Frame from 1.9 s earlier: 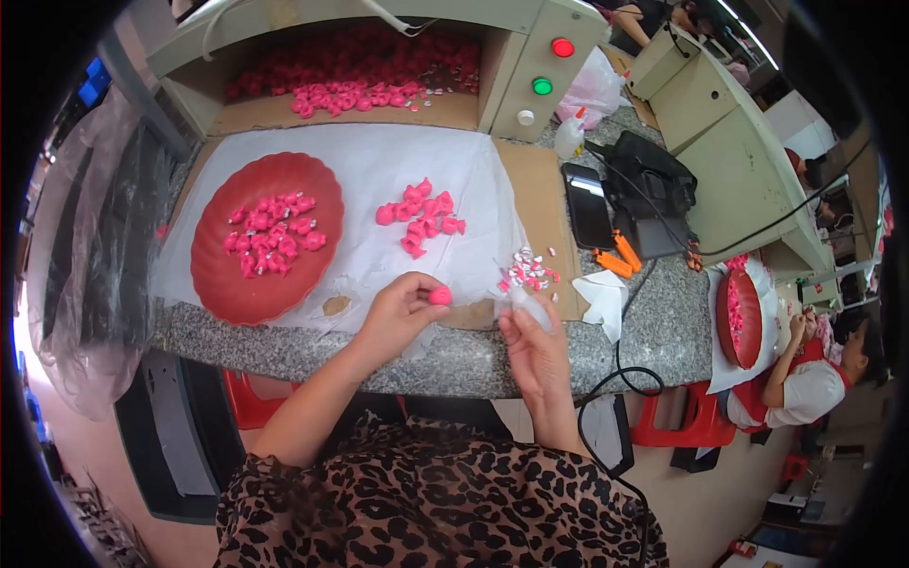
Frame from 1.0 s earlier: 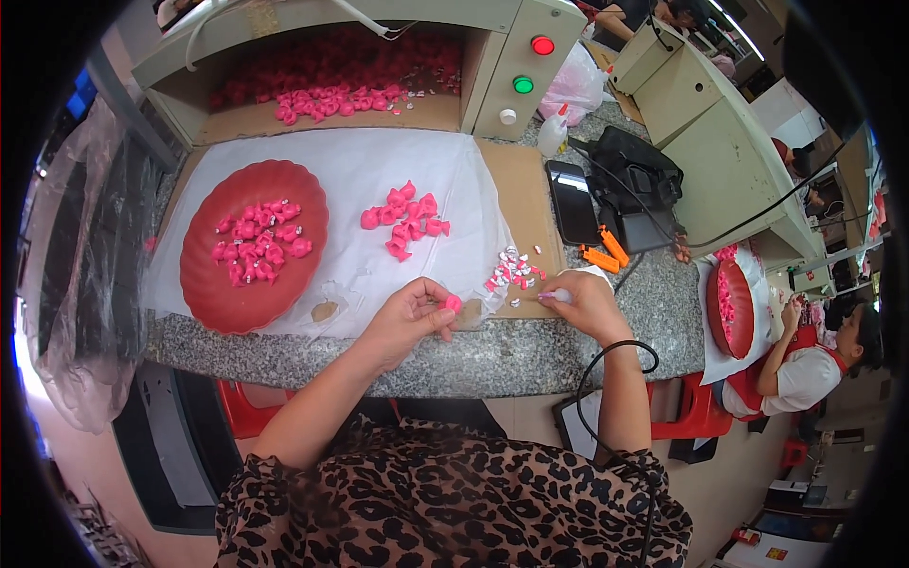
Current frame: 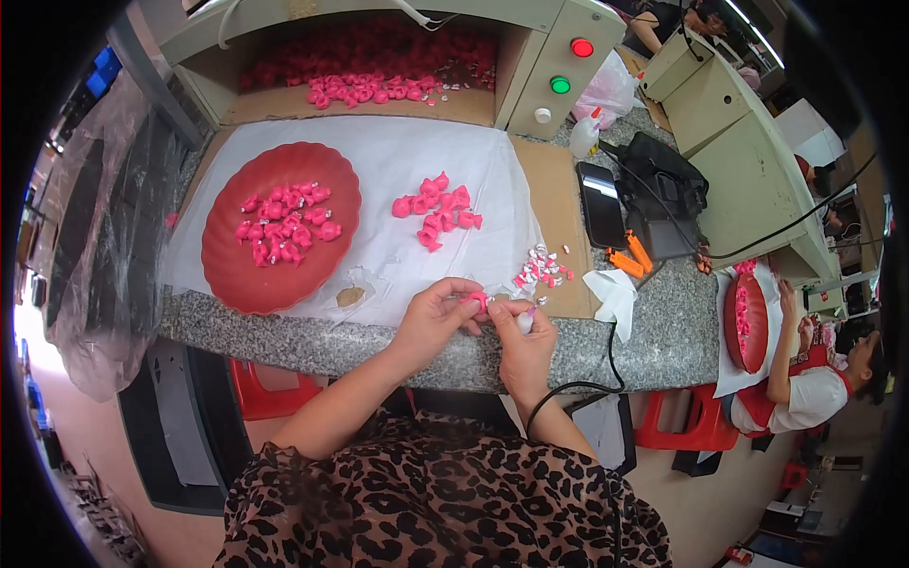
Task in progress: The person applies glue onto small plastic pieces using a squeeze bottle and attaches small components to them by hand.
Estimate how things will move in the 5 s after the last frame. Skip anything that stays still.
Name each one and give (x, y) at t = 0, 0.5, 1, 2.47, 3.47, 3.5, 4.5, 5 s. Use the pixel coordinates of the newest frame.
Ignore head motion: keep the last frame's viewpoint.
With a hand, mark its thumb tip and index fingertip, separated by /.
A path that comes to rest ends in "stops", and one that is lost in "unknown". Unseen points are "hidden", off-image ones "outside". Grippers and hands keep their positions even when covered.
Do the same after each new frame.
translucent glue squeeze bottle: (524, 321) (522, 309) (520, 313) (507, 329) (510, 327) (510, 325) (528, 316) (528, 316)
pink plastic toy piece: (429, 240) (429, 240) (429, 240) (429, 240) (426, 236) (426, 235) (454, 285) (454, 287)
left hand: (479, 306)/(483, 294) (479, 308)/(484, 299) (487, 306)/(504, 306) (492, 306)/(501, 307) (443, 244)/(412, 226) (445, 241)/(412, 224) (460, 300)/(460, 277) (461, 300)/(459, 279)
right hand: (498, 309)/(496, 310) (501, 301)/(494, 300) (504, 305)/(493, 303) (506, 303)/(494, 310) (523, 302)/(504, 304) (524, 302)/(505, 303) (516, 316)/(527, 306) (513, 317)/(528, 309)

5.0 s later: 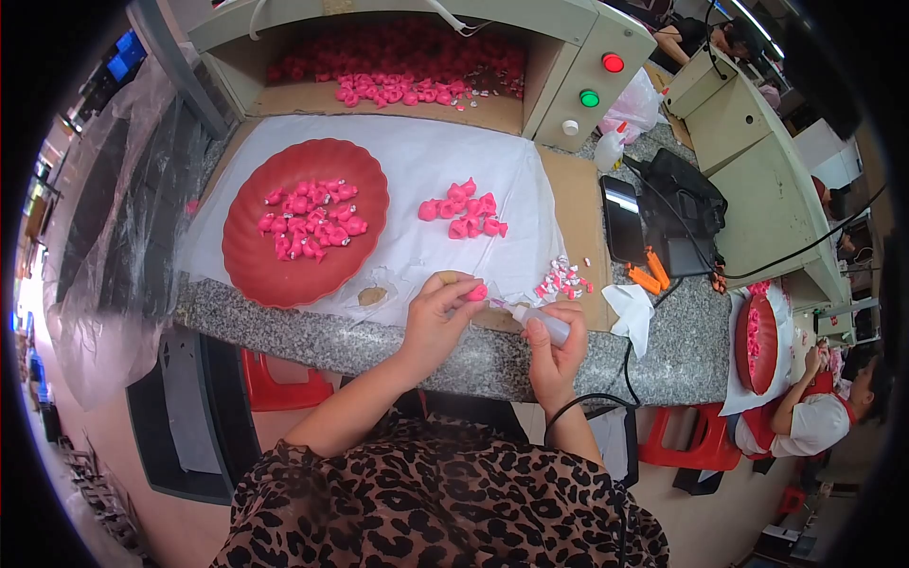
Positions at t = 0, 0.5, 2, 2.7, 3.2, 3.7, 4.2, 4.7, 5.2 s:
translucent glue squeeze bottle: (547, 325) (545, 325) (550, 310) (549, 318) (564, 314) (613, 297) (600, 285) (542, 328) (526, 329)
pink plastic toy piece: (476, 293) (474, 293) hidden (474, 302) (473, 298) (488, 304) (499, 307) (494, 312) (489, 317)
tiny pink and white component: hidden hidden hidden hidden hidden hidden (580, 283) (523, 310) (503, 319)
right hand: (532, 326)/(547, 318) (532, 325)/(544, 318) (539, 310)/(547, 304) (536, 317)/(547, 311) (552, 313)/(557, 308) (611, 298)/(614, 286) (589, 290)/(603, 294) (531, 317)/(527, 316) (510, 326)/(506, 324)

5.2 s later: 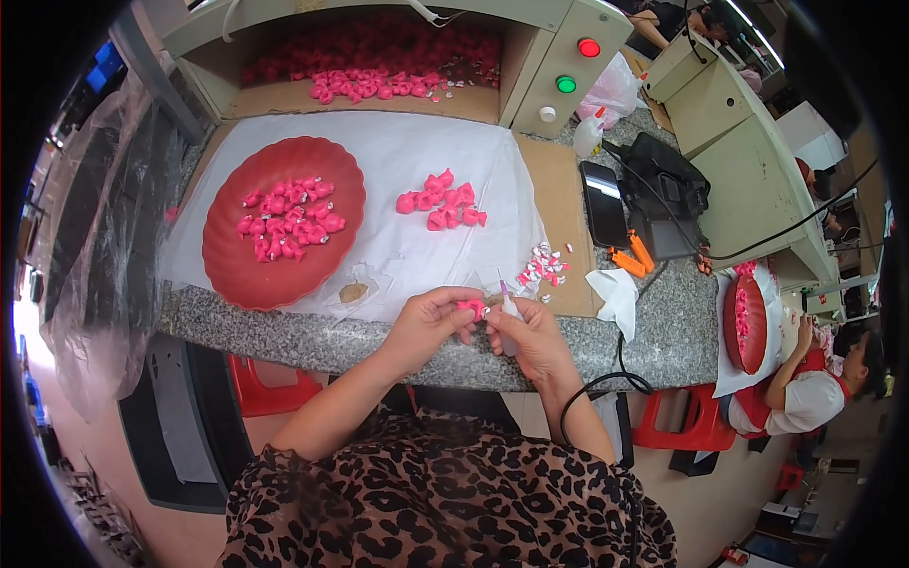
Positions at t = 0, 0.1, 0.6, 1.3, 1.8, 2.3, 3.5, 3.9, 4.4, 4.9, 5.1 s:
translucent glue squeeze bottle: (510, 318) (508, 318) (500, 325) (494, 328) (492, 328) (493, 327) (495, 327) (502, 330) (505, 328) (502, 321) (519, 306)
pink plastic toy piece: (472, 308) (470, 308) (473, 307) (472, 308) (473, 305) (472, 302) (471, 303) (448, 291) hidden hidden hidden
pink plastic toy piece: (436, 220) (436, 220) (436, 220) (436, 220) (436, 220) (436, 220) (436, 220) (436, 220) (436, 220) (434, 226) (446, 279)
left hand: (474, 316)/(483, 300) (475, 316)/(483, 301) (478, 313)/(484, 299) (482, 311)/(494, 309) (484, 314)/(493, 313) (478, 307)/(491, 307) (482, 305)/(490, 303) (433, 290)/(464, 297) (424, 240)/(420, 228) (447, 231)/(423, 236) (442, 269)/(454, 273)
right hand: (494, 316)/(490, 314) (493, 315)/(489, 314) (494, 306)/(485, 313) (492, 305)/(481, 316) (493, 304)/(478, 312) (495, 299)/(482, 314) (498, 290)/(481, 312) (506, 296)/(489, 312) (510, 302)/(491, 312) (515, 310)/(500, 302) (532, 297)/(517, 287)

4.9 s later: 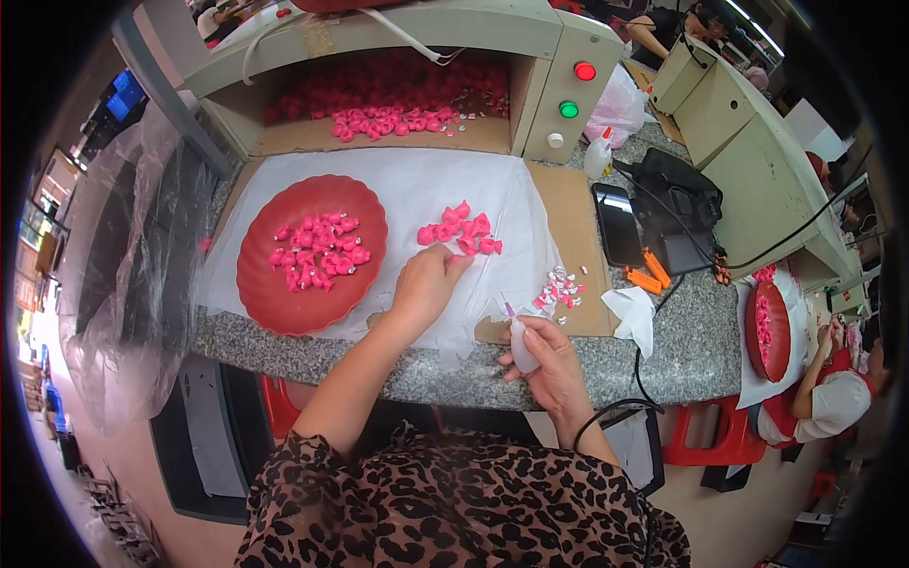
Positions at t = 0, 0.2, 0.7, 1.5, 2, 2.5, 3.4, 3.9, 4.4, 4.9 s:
translucent glue squeeze bottle: (521, 344) (536, 329) (519, 320) (541, 340) (543, 339) (546, 334) stops
pink plastic toy piece: (454, 256) (467, 305) (490, 326) (475, 310) (475, 311) (472, 311) (476, 324) stops
left hand: (467, 260)/(446, 265) (463, 296)/(475, 299) (496, 339)/(503, 322) (479, 324)/(476, 310) (477, 325)/(473, 311) (476, 322)/(475, 309) (475, 333)/(482, 325) stops
right hand: (533, 332)/(519, 325) (548, 319)/(534, 311) (533, 311)/(529, 300) (532, 339)/(540, 332) (532, 338)/(540, 331) (537, 332)/(542, 327) stops

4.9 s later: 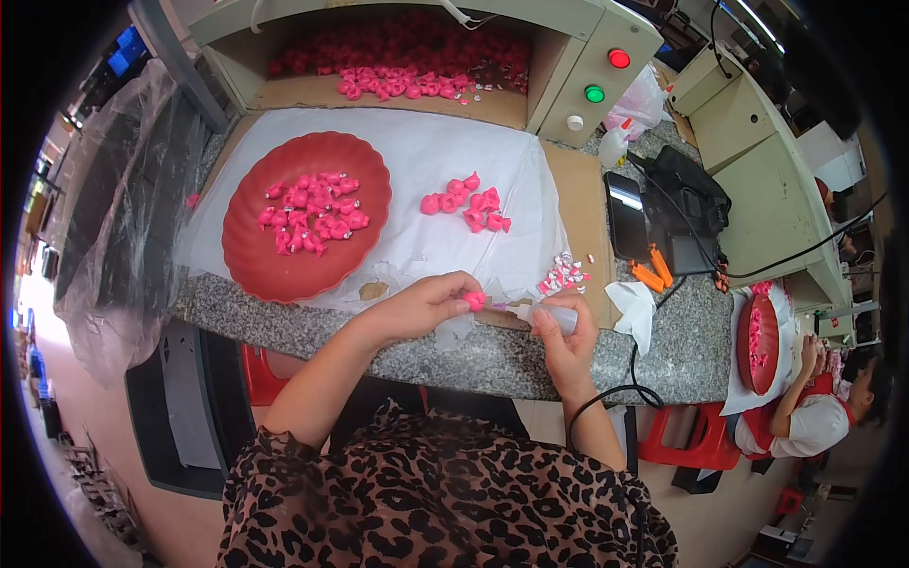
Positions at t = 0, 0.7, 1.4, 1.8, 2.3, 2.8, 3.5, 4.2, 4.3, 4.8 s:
translucent glue squeeze bottle: (554, 318) (547, 328) (538, 328) (549, 318) (631, 287) (607, 279) (545, 332) (533, 334) (530, 333) (523, 340)
pink plastic toy piece: (473, 300) (467, 291) (467, 292) (468, 289) (471, 286) (481, 292) (490, 304) (487, 314) stops
tiny pink and white component: hidden hidden hidden hidden hidden (582, 276) (521, 305) (502, 312) stops
left hand: (472, 310)/(480, 303) (473, 311)/(462, 299) (471, 310)/(459, 301) (473, 308)/(462, 297) (475, 302)/(473, 288) (482, 305)/(487, 296) (490, 313)/(497, 297) (492, 328)/(495, 302) stops
right hand: (540, 316)/(548, 310) (536, 323)/(543, 318) (527, 325)/(535, 321) (540, 318)/(545, 307) (614, 286)/(619, 278) (591, 282)/(596, 276) (535, 309)/(531, 310) (514, 319)/(513, 322) (516, 316)/(512, 319) (510, 319)/(501, 321)

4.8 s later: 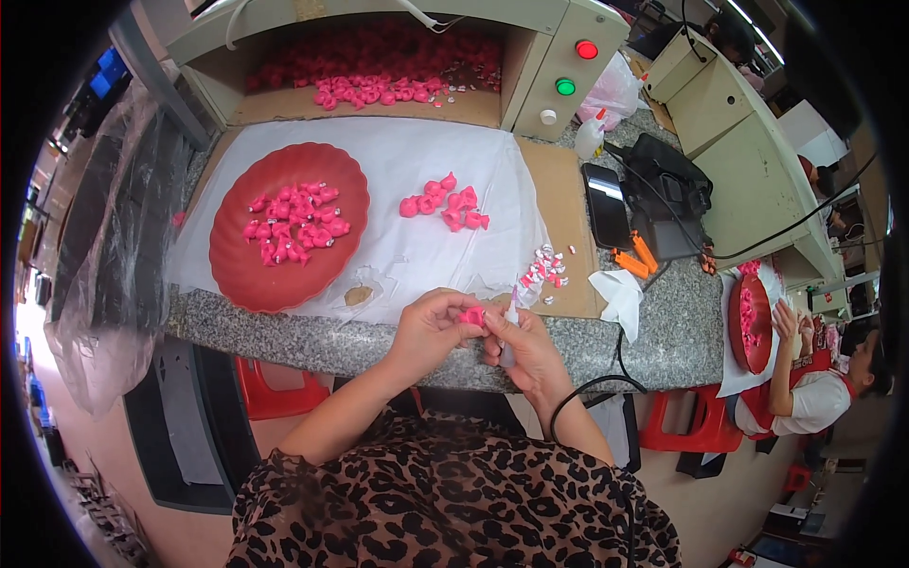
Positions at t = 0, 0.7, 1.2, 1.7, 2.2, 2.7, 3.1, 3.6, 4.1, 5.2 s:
translucent glue squeeze bottle: (508, 335) (506, 333) (506, 333) (506, 333) (507, 333) (502, 333) (511, 338) (507, 333) (506, 320) (523, 319)
pink plastic toy piece: (473, 315) (477, 315) (479, 310) (479, 310) (482, 308) (480, 311) (445, 298) hidden hidden hidden
pink plastic toy piece: (409, 207) (409, 207) (409, 207) (409, 207) (409, 207) (409, 207) (409, 207) (409, 207) (446, 284) (453, 284)
left hand: (482, 331)/(482, 303) (482, 319)/(502, 320) (487, 316)/(500, 318) (490, 319)/(498, 320) (493, 313)/(499, 319) (486, 314)/(494, 310) (440, 304)/(463, 296) (419, 230)/(403, 203) (442, 292)/(436, 276) (463, 297)/(458, 281)
right hand: (494, 315)/(486, 318) (493, 316)/(481, 321) (497, 313)/(483, 319) (499, 310)/(484, 320) (503, 307)/(489, 319) (500, 299)/(487, 313) (515, 302)/(503, 316) (514, 308)/(500, 316) (520, 305)/(500, 293) (518, 319)/(526, 310)

